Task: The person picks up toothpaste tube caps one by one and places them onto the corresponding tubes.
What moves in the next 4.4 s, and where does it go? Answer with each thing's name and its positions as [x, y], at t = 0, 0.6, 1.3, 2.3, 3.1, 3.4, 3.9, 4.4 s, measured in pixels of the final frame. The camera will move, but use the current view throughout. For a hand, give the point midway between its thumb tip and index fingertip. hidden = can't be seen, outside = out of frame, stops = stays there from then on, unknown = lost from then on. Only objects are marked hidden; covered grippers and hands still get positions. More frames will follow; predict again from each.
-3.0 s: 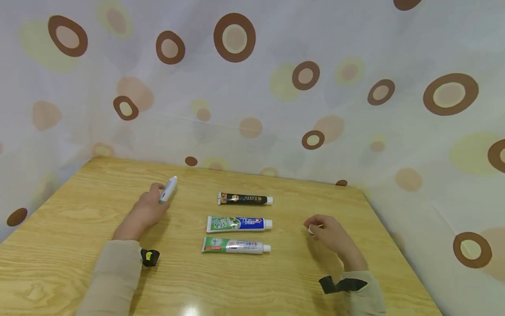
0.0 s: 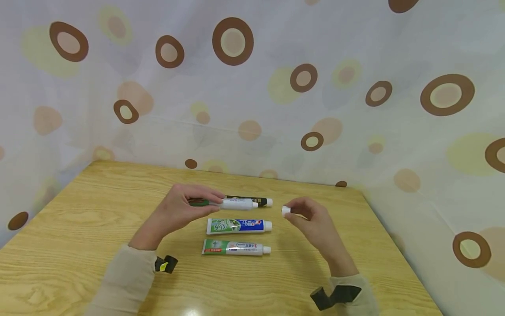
white toothpaste tube with dark green end: [224, 204] [232, 212] stops
small white toothpaste cap: [286, 211] [272, 215] [270, 217] stops
left hand: [228, 205] [236, 213] stops
right hand: [289, 208] [276, 211] [274, 213] [274, 214] [274, 212] stops

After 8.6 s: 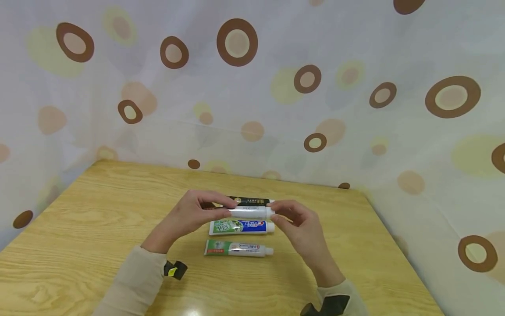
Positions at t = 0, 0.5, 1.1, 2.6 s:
white toothpaste tube with dark green end: [236, 212] [237, 216] [240, 222] [238, 266]
small white toothpaste cap: [271, 213] [271, 218] [274, 224] [270, 268]
left hand: [239, 208] [242, 212] [242, 223] [235, 272]
right hand: [276, 210] [276, 213] [278, 219] [274, 262]

